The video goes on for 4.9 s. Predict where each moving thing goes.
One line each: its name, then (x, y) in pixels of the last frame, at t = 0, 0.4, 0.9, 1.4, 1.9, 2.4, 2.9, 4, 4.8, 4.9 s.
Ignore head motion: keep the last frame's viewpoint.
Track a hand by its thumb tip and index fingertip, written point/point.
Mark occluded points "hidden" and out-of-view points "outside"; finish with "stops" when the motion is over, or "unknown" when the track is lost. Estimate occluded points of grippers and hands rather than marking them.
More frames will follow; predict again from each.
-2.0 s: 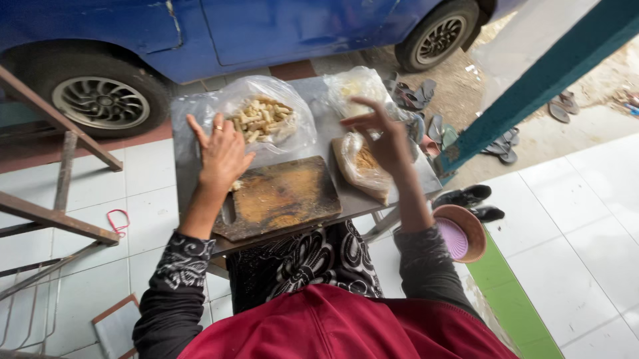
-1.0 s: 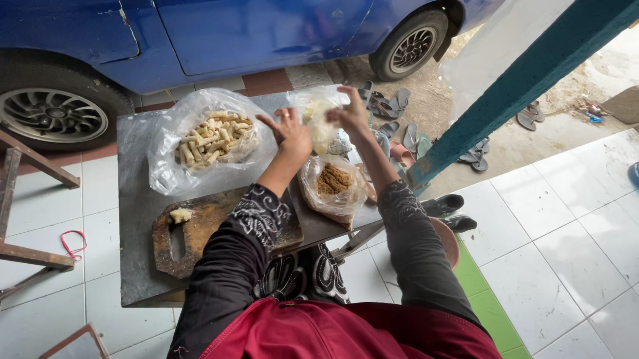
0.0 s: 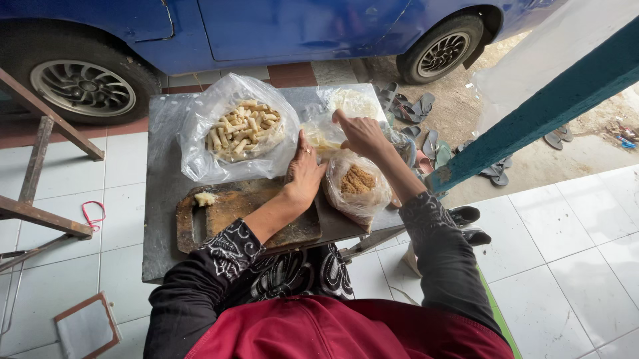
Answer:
stack of pale pastry wrappers: (319, 141) (318, 141) (319, 145) (329, 139) (344, 126) (282, 205) (250, 222) (228, 228) (218, 233) (217, 233)
thin pale pastry wrapper: hidden hidden hidden hidden hidden hidden hidden (265, 203) (270, 215) (270, 215)
left hand: (315, 171)/(318, 156) (316, 180)/(327, 157) (323, 180)/(325, 162) (323, 177)/(325, 156) (316, 168)/(325, 157) (226, 215)/(235, 207) (249, 213)/(238, 194) (240, 207)/(230, 193) (257, 210)/(254, 203) (254, 207)/(252, 200)
right hand: (340, 143)/(338, 118) (321, 158)/(321, 126) (317, 153)/(323, 130) (338, 126)/(339, 108) (356, 111)/(359, 96) (303, 184)/(306, 163) (283, 203)/(281, 180) (271, 196)/(265, 177) (279, 196)/(273, 175) (280, 197)/(271, 181)

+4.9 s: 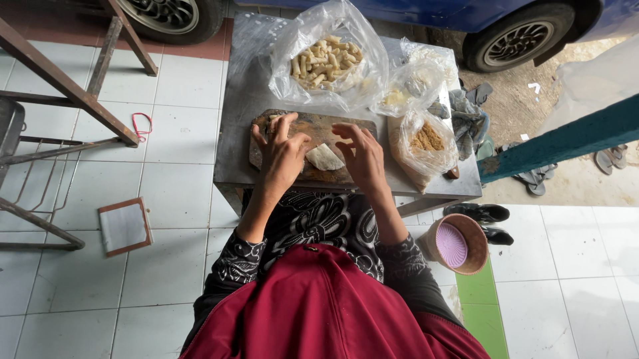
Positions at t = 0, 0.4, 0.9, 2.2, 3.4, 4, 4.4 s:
thin pale pastry wrapper: (323, 158) (323, 158) (323, 158) (323, 158) (339, 165) (325, 153) (331, 154)
left hand: (307, 148)/(308, 140) (278, 210)/(274, 212) (282, 208)/(282, 207) (288, 212)/(287, 207) (307, 154)/(310, 145) (314, 159)/(319, 151) (330, 177)/(321, 162)
right hand: (336, 142)/(334, 124) (344, 172)/(348, 154) (318, 126)/(285, 120) (323, 124)/(304, 132) (349, 159)/(345, 142) (337, 163)/(338, 144) (347, 155)/(331, 142)

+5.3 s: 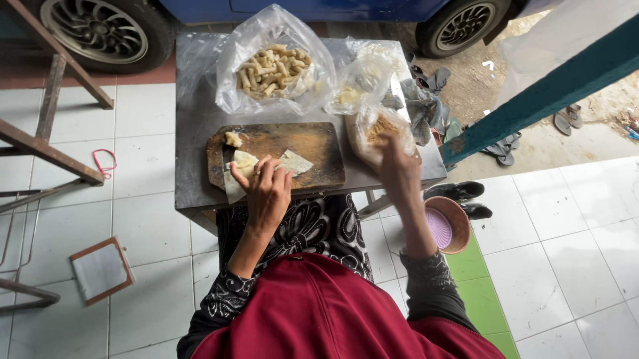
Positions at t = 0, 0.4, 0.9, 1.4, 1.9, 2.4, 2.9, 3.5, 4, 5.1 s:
left hand: (292, 173)/(285, 175) (272, 168)/(268, 172) (278, 171)/(272, 173) (280, 171)/(277, 172) (280, 167)/(278, 171) (286, 167)/(290, 160) (290, 164)/(289, 161) (289, 173)/(289, 175) (293, 164)/(288, 168) (290, 161)/(286, 164)
right hand: (381, 151)/(382, 137) (382, 127)/(396, 108) (380, 129)/(395, 113) (293, 165)/(296, 151) (317, 157)/(325, 143) (316, 164)/(325, 145) (310, 161)/(321, 141) (303, 165)/(303, 156) (303, 166)/(301, 160) (299, 167)/(301, 154)

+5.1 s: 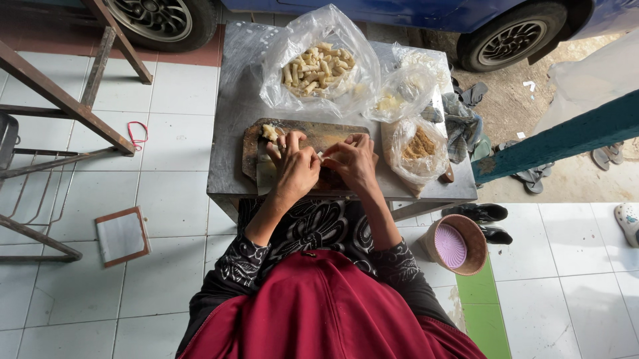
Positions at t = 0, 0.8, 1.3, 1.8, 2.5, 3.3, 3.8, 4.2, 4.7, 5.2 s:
left hand: (317, 159)/(312, 162) (315, 160)/(312, 161) (319, 155)/(311, 151) (318, 140)/(307, 142) (315, 143)/(308, 129) (255, 164)/(249, 163) (268, 164)/(261, 161) (310, 158)/(315, 142) (323, 165)/(320, 136) (313, 142)/(315, 130)
right hand: (325, 166)/(329, 154) (328, 168)/(330, 159) (327, 157)/(331, 150) (328, 156)/(330, 138) (333, 131)/(330, 128) (294, 146)/(281, 142) (358, 166)/(348, 159) (350, 149)/(341, 140) (333, 160)/(347, 136) (335, 159)/(345, 144)

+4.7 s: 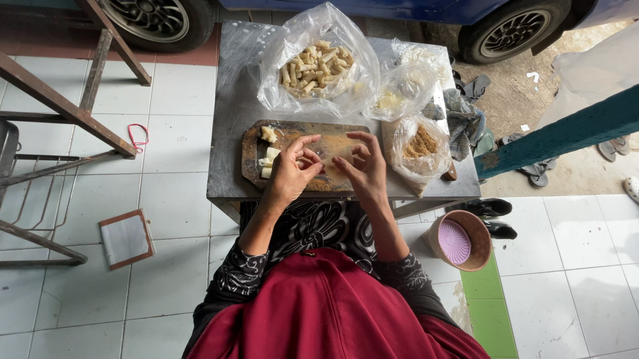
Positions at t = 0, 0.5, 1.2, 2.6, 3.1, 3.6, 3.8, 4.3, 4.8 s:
left hand: (324, 165)/(320, 136) (314, 142)/(315, 129) (322, 180)/(325, 172) (314, 177)/(315, 173) (305, 171)/(309, 172) (306, 173)/(300, 174) (309, 173)/(303, 175) (314, 174)/(309, 172) (319, 169)/(316, 173)
right hand: (334, 160)/(347, 135) (336, 159)/(345, 143) (337, 139)/(304, 131) (352, 169)/(335, 149) (415, 134)/(420, 122) (419, 135)/(430, 121) (401, 139)/(410, 125) (331, 174)/(331, 162) (347, 170)/(356, 151)

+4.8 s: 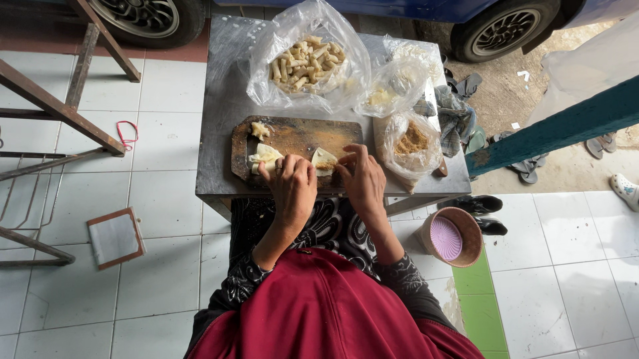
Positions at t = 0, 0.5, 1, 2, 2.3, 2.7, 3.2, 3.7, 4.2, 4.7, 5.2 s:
left hand: (311, 166)/(308, 170) (318, 165)/(317, 158) (319, 164)/(319, 156) (319, 170)/(312, 168) (317, 165)/(310, 163) (313, 169)/(310, 172) (317, 163)/(311, 166) (318, 176)/(313, 169) (315, 161)/(309, 161) (319, 164)/(313, 161) (318, 148)/(304, 135)
right hand: (339, 167)/(348, 148) (341, 165)/(353, 142) (331, 164)/(341, 152) (326, 174)/(331, 166) (323, 174)/(328, 164) (328, 176)/(327, 166) (326, 168)/(329, 160) (326, 170)/(328, 161) (323, 169)/(327, 163) (326, 170)/(330, 161) (324, 151)/(335, 142)

